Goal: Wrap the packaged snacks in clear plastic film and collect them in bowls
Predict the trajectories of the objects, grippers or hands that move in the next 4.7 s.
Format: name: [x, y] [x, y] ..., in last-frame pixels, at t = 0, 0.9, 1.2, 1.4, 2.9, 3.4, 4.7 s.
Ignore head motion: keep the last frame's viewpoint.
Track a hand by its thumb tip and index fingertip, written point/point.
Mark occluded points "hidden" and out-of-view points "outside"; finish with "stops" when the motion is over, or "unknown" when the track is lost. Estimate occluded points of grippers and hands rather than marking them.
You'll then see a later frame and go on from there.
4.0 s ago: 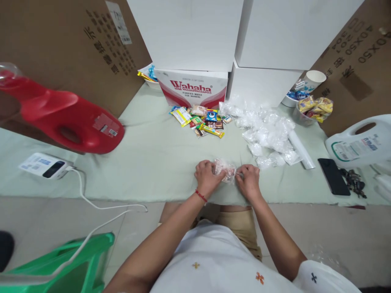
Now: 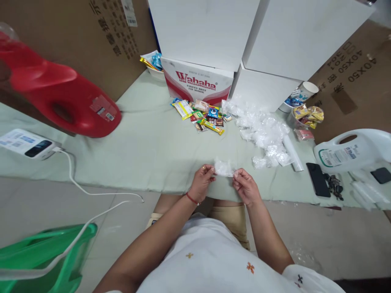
clear plastic film sheet: [224, 168] [224, 174] [223, 181] [225, 184] [215, 175] [223, 173] [220, 167]
left hand: [217, 168]/[213, 170] [207, 169]/[204, 172] [211, 172]/[208, 175] [210, 173]/[208, 176] [187, 174]/[180, 169] [202, 191]/[206, 192] [207, 173]/[209, 178]
right hand: [235, 174]/[237, 176] [240, 166]/[240, 168] [231, 180]/[234, 162] [230, 170]/[229, 173] [246, 165]/[246, 170] [250, 163]/[250, 167] [204, 189]/[204, 183]

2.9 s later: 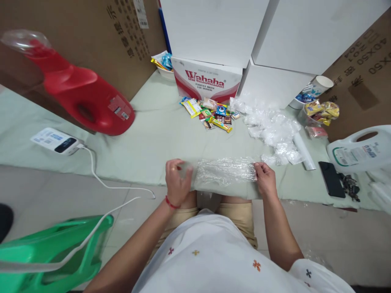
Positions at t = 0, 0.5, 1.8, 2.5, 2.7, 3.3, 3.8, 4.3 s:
clear plastic film sheet: [224, 172] [232, 170] [230, 163] [227, 172] [224, 165] [220, 174] [217, 180] [220, 176]
left hand: [197, 170]/[190, 165] [211, 187]/[215, 188] [217, 169]/[218, 174] [216, 173]/[211, 177] [201, 164]/[197, 169] [202, 185]/[202, 182] [216, 163]/[211, 175] [191, 156]/[191, 168]
right hand: [255, 162]/[254, 167] [259, 161]/[259, 165] [214, 185]/[214, 179] [231, 175]/[232, 176] [242, 179]/[241, 182] [230, 160]/[229, 164] [229, 164]/[228, 168] [251, 169]/[250, 174]

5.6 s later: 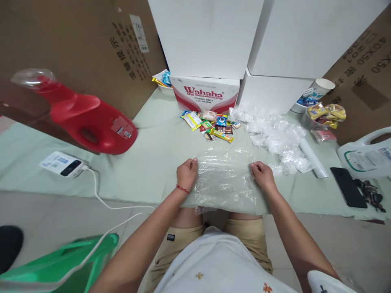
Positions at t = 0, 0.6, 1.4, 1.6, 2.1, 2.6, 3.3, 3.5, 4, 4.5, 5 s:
clear plastic film sheet: [224, 177] [225, 176] [222, 182] [219, 183] [216, 185] stops
long yellow snack bar: [222, 136] [222, 136] [222, 136] [222, 136] [218, 144] [226, 146] stops
brown cocoa snack packet: [225, 129] [225, 129] [225, 129] [225, 129] [225, 129] [225, 130] [217, 175] stops
left hand: [195, 160]/[194, 168] [208, 170]/[209, 160] [204, 163]/[205, 157] [204, 169]/[205, 158] stops
right hand: [250, 164]/[251, 169] [245, 176]/[248, 169] [209, 244]/[199, 232] [220, 206]/[215, 205] [226, 146]/[227, 143] [225, 137]/[228, 131] [219, 182]/[216, 170] [216, 152]/[215, 146] [249, 119]/[250, 119] unknown

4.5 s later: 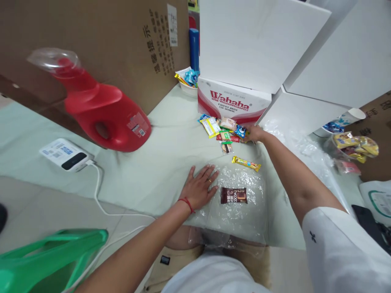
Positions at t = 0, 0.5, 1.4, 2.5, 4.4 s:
yellow Nabati wafer packet: hidden [257, 134] [240, 187] [207, 124] [255, 163]
yellow wafer packet with white back: [211, 126] [211, 126] [211, 126] [204, 127] [245, 161]

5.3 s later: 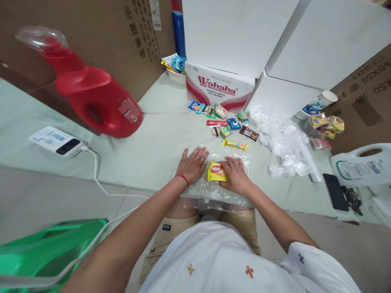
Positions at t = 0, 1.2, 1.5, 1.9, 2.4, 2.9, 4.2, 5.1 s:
clear plastic film sheet: [219, 182] [219, 182] [219, 182] [219, 182] [216, 183] [215, 180] [219, 179] [221, 167]
yellow Nabati wafer packet: [218, 172] [221, 173] [233, 165] [219, 173] [219, 171] [217, 172] [220, 172] [222, 173]
yellow wafer packet with white back: [215, 174] [218, 176] [228, 168] [215, 175] [214, 174] [214, 174] [217, 175] [219, 175]
left hand: [206, 162]/[210, 152] [207, 163]/[210, 152] [207, 163]/[210, 152] [207, 162]/[209, 151] [200, 160]/[201, 147] [199, 171]/[205, 162] [188, 178]/[191, 161] [195, 169]/[194, 171]
right hand: [221, 182]/[219, 163] [221, 184]/[221, 165] [230, 177]/[233, 157] [218, 184]/[217, 164] [217, 183]/[220, 163] [214, 182]/[219, 165] [223, 185]/[226, 161] [249, 175]/[249, 180]

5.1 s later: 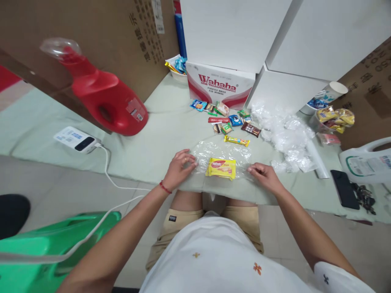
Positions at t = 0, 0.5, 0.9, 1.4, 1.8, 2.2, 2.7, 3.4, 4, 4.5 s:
clear plastic film sheet: [221, 161] [224, 162] [223, 163] [221, 167] [218, 166] [221, 167] [225, 168] [223, 170] [226, 167] [232, 167]
yellow Nabati wafer packet: [222, 168] [222, 168] [224, 166] [221, 167] [220, 167] [220, 167] [223, 167] [223, 170] [226, 167] [232, 167]
yellow wafer packet with white back: [219, 170] [219, 170] [221, 168] [220, 169] [217, 168] [217, 169] [222, 169] [223, 171] [225, 168] [232, 168]
left hand: [196, 163]/[195, 165] [202, 164]/[208, 157] [217, 171]/[224, 167] [210, 171]/[219, 170] [184, 139]/[189, 142] [202, 167]/[199, 167] [216, 165]/[220, 167] [222, 169]/[214, 164] [229, 186]/[234, 176] [233, 173]/[224, 165]
right hand: [248, 169]/[250, 174] [245, 156]/[241, 153] [225, 150]/[224, 147] [219, 178]/[216, 167] [222, 175]/[213, 169] [222, 175]/[213, 171] [225, 178]/[218, 176] [230, 167]/[231, 169] [234, 167]/[231, 169] [236, 177]/[234, 168]

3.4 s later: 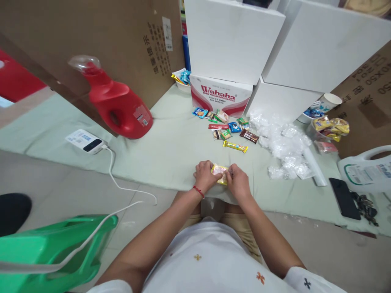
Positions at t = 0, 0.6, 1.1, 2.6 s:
clear plastic film sheet: [220, 173] [223, 170] [228, 169] [324, 140]
yellow Nabati wafer packet: [220, 173] [223, 170] [228, 169] [325, 140]
yellow wafer packet with white back: [220, 175] [222, 172] [228, 171] [321, 141]
left hand: [220, 173]/[213, 169] [226, 190]/[231, 180] [229, 176]/[221, 169] [183, 126]/[183, 123]
right hand: [228, 171]/[228, 174] [231, 171]/[229, 173] [232, 181]/[231, 172] [307, 158]/[304, 158]

